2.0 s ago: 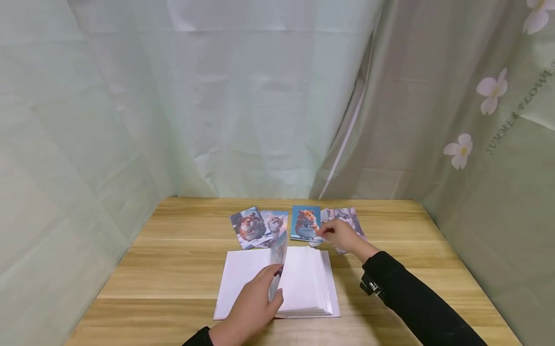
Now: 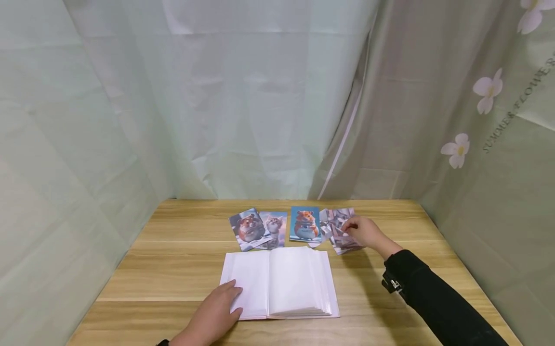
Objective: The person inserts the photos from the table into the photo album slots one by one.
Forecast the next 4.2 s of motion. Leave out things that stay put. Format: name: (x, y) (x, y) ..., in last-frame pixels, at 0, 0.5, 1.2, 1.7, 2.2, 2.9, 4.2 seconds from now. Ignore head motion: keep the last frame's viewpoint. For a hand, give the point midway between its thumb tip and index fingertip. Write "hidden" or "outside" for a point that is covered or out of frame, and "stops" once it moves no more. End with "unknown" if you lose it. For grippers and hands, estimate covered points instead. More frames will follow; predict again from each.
pink photo of a gray-and-white cat: (346, 228) (347, 227) (346, 228) (345, 227) (346, 227) (349, 223) (294, 204)
right hand: (337, 231) (342, 213) (344, 216) (338, 224) (341, 216) (350, 206) (301, 188)

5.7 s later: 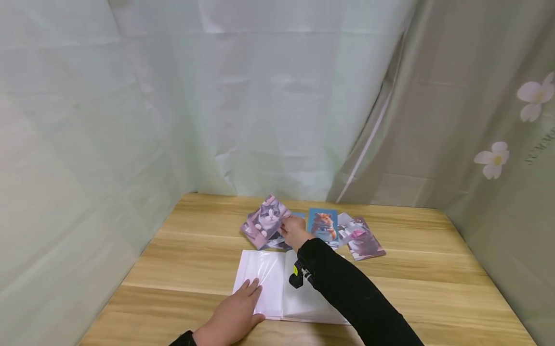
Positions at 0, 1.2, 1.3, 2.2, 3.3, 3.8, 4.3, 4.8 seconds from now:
pink photo of a gray-and-white cat: hidden (270, 232) (270, 232) (270, 242) (268, 253) stops

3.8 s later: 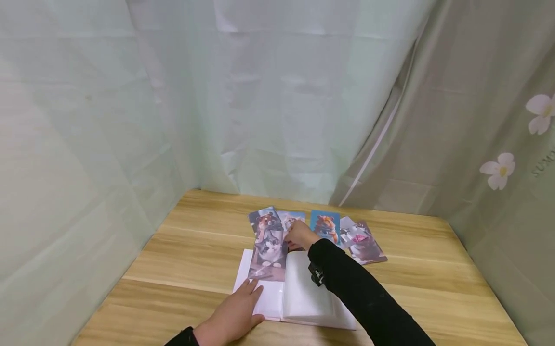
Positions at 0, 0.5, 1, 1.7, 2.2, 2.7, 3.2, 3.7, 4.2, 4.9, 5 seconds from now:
pink photo of a gray-and-white cat: (269, 255) (270, 255) (270, 255) (267, 263) (267, 265) (268, 265) (268, 268) (267, 274) (265, 281) stops
right hand: (276, 240) (274, 232) (270, 232) (267, 239) (269, 241) (270, 241) (268, 243) (263, 249) stops

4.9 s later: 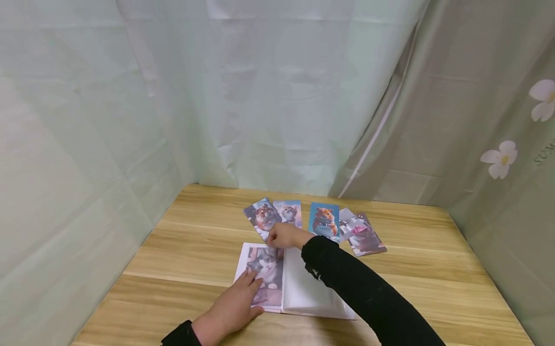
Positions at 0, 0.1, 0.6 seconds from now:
right hand: (260, 246) (261, 246) (280, 234)

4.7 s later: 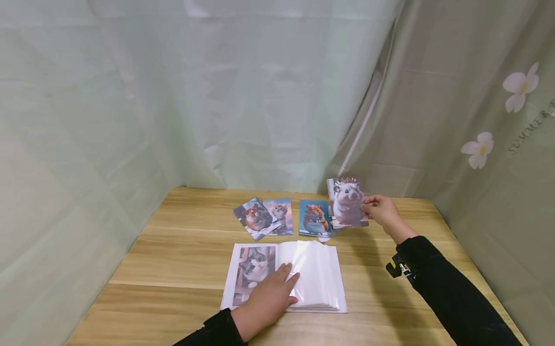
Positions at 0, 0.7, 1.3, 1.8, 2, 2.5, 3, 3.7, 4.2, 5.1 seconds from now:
photo of a white cat wearing a crown: (348, 203) (307, 207) (294, 210) (290, 213) (290, 214) (295, 220) (299, 220) (298, 222) (298, 227) (299, 233)
right hand: (353, 206) (311, 212) (297, 220) (293, 224) (292, 225) (299, 229) (306, 229) (304, 227) (304, 234) (302, 232)

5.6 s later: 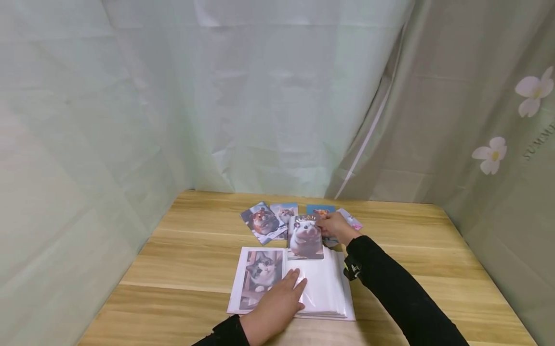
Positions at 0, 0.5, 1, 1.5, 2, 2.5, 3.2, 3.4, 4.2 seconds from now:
photo of a white cat wearing a crown: (305, 237) (306, 240) (306, 246) (306, 251) (306, 253) (305, 253) (306, 257) (306, 260) (308, 269)
right hand: (309, 225) (309, 228) (310, 232) (310, 236) (307, 233) (298, 229) (298, 233) (298, 236) (297, 242)

